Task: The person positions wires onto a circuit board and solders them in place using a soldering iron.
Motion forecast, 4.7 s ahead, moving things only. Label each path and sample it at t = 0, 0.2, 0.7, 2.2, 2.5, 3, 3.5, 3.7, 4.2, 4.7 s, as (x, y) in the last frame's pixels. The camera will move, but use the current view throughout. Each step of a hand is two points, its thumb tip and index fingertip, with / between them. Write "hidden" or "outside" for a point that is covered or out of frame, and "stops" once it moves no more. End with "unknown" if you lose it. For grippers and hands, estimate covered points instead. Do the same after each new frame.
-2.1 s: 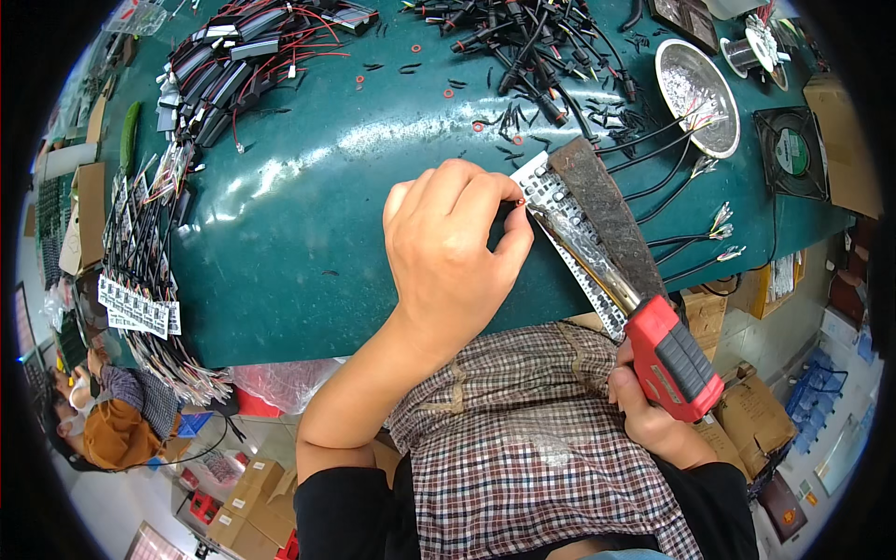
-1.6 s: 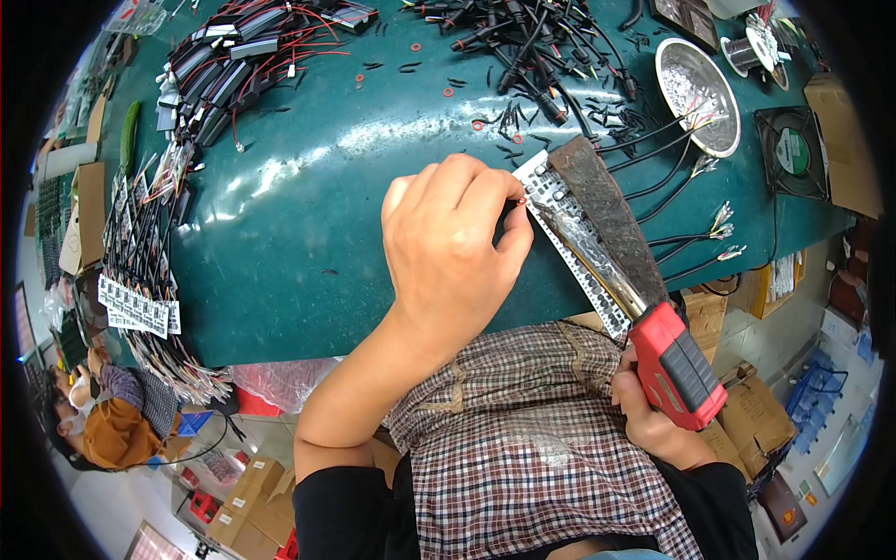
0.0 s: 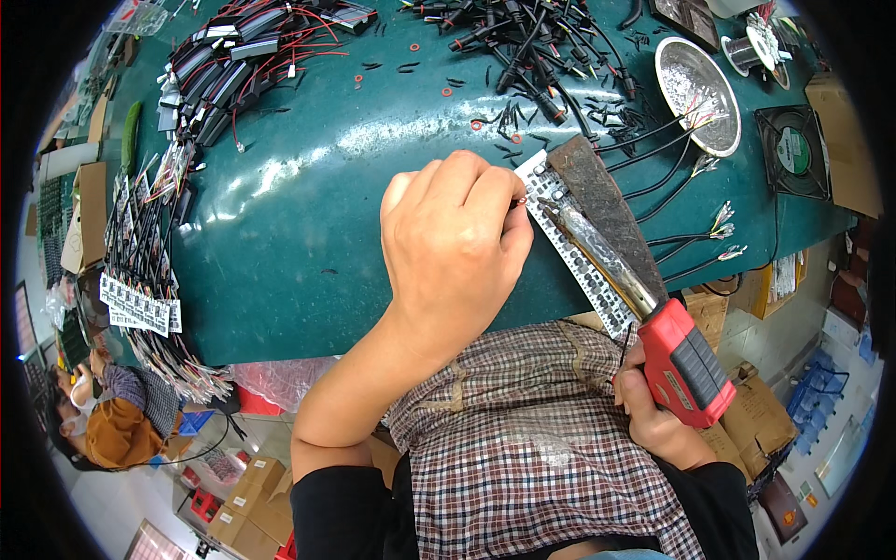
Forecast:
red soldering gun: (666, 330) (674, 328) (686, 321) (691, 319) (700, 320) (707, 321) (724, 319) (721, 297) (703, 270) (714, 283)
black connector cable: hidden hidden hidden hidden hidden hidden (487, 20) (516, 265) (553, 340) (588, 341)
right hand: (610, 385)/(615, 356) (614, 383)/(619, 356) (636, 365)/(639, 355) (642, 361)/(649, 345) (649, 361)/(654, 345) (651, 362)/(658, 336) (663, 361)/(669, 331) (629, 350)/(653, 326) (601, 332)/(621, 310) (608, 345)/(633, 312)

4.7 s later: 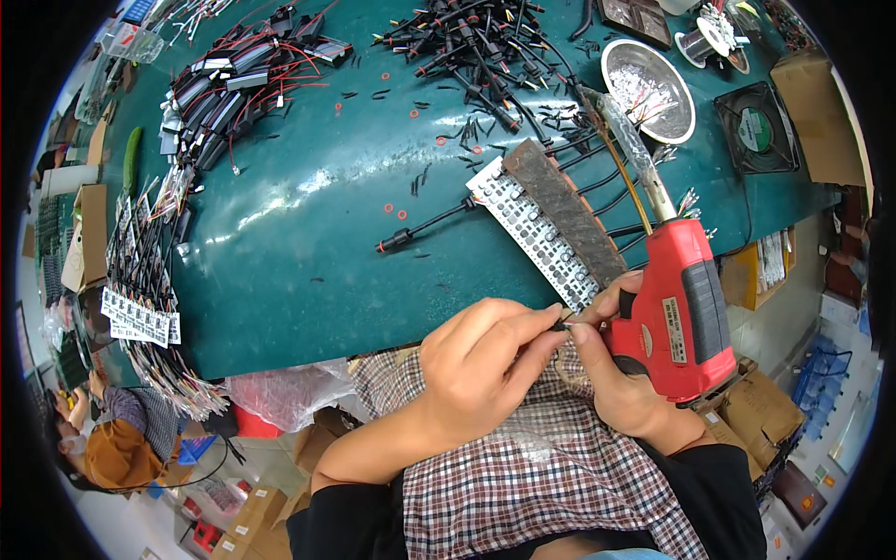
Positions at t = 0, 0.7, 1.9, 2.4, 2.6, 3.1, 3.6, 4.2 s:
red soldering gun: (675, 258) (645, 313) (648, 311) (647, 322) (653, 324) (654, 329) (640, 324) (642, 325)
black connector cable: (557, 326) (476, 238) (483, 233) (482, 225) (473, 231) (470, 247) (476, 239) (478, 237)
left hand: (552, 335)/(552, 309) (481, 230)/(475, 225) stops
right hand: (578, 329)/(597, 294) (595, 377)/(599, 351) (598, 374)/(601, 343) (601, 382)/(603, 350) (601, 383)/(603, 351) (605, 387)/(606, 356) (598, 383)/(601, 348) (599, 380)/(601, 350)

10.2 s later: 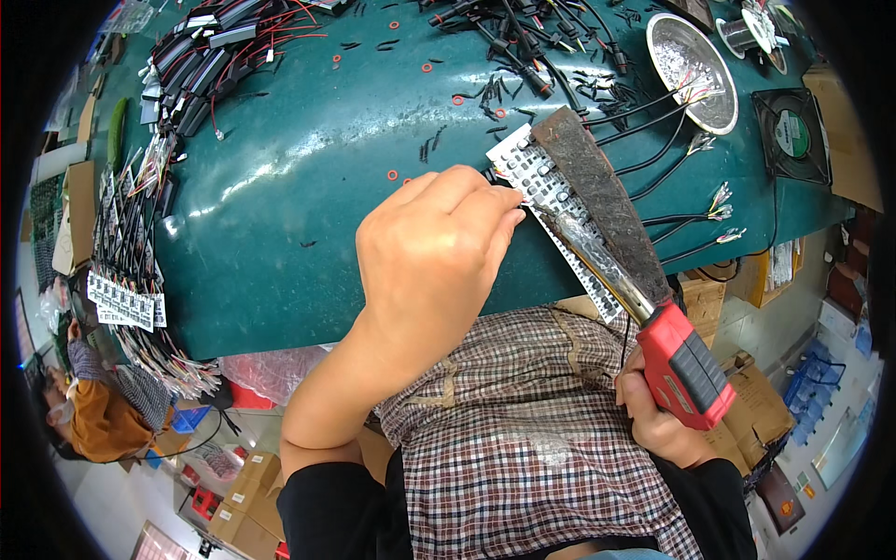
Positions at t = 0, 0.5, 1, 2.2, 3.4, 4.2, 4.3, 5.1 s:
red soldering gun: (664, 333) (661, 332) (664, 330) (789, 308) (773, 310) (709, 283) (693, 266) (722, 290)
black connector cable: hidden hidden hidden hidden (380, 19) (532, 308) (540, 314) (565, 341)
left hand: (510, 211)/(510, 200) (504, 216)/(511, 201) (500, 217)/(510, 203) (503, 103)/(503, 81) (395, 36)/outside (557, 313)/(549, 285) (564, 319)/(556, 296) (580, 352)/(576, 327)
right hand: (615, 385)/(622, 357) (610, 387)/(615, 358) (612, 385)/(618, 352) (738, 345)/(748, 313) (720, 346)/(730, 309) (624, 346)/(643, 318) (602, 338)/(618, 322) (608, 341)/(643, 315)

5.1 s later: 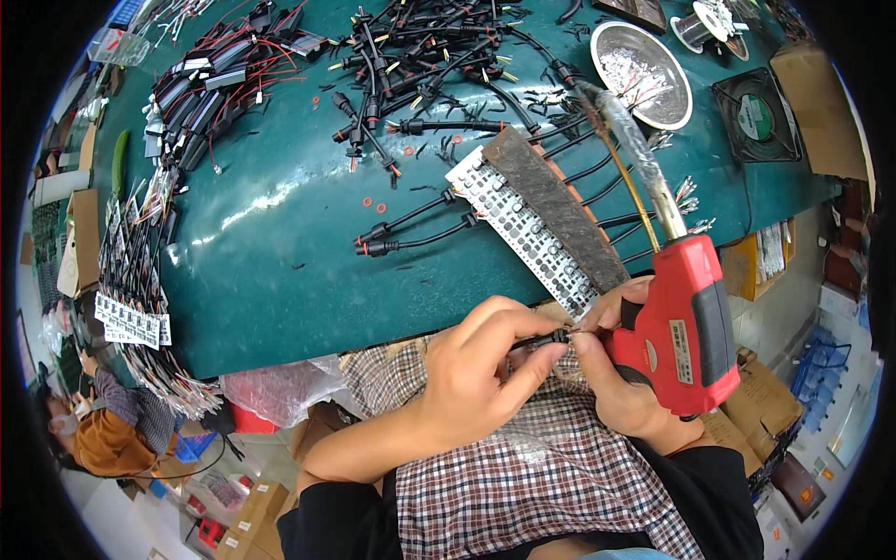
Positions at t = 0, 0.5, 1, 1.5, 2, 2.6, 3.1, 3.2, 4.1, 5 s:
red soldering gun: (685, 274) (687, 296) (645, 331) (640, 323) (657, 329) (662, 331) (652, 335) (650, 334) (661, 342) (665, 337)
black connector cable: (535, 340) (481, 276) (482, 249) (480, 248) (481, 248) (474, 263) (472, 256) (473, 256) (480, 254) (475, 247)
left hand: (553, 351)/(546, 326) (501, 269)/(488, 254) (487, 252)/(476, 246) (482, 244)/(473, 240) (483, 244)/(474, 242) (487, 247)/(479, 234) stops
right hand: (577, 337)/(606, 308) (598, 363)/(616, 341) (603, 385)/(605, 355) (600, 378)/(603, 342) (608, 386)/(608, 353) (613, 386)/(615, 352) (606, 392)/(607, 357) (605, 391)/(606, 356) (609, 392)/(612, 363) (614, 388)/(614, 360)

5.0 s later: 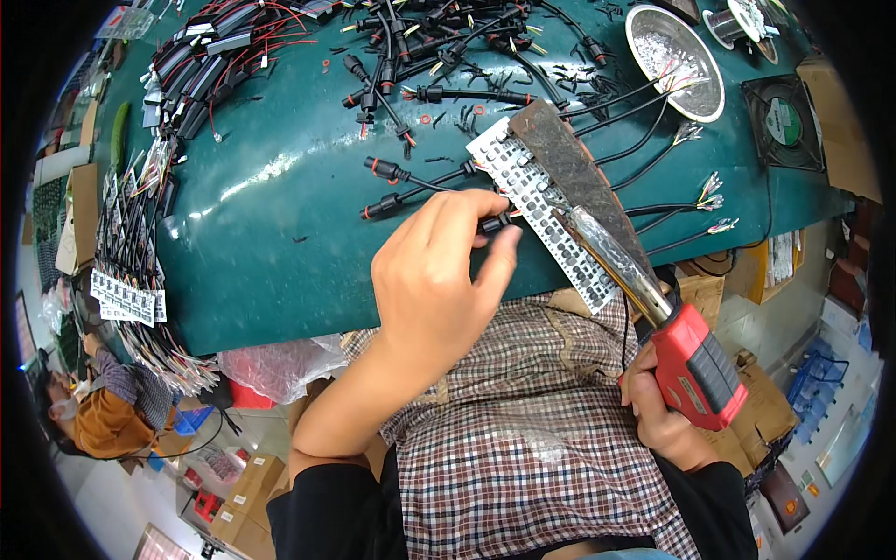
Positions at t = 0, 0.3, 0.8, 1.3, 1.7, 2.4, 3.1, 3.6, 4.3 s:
red soldering gun: (680, 335) (682, 335) (677, 341) (665, 338) (660, 335) (674, 343) stops

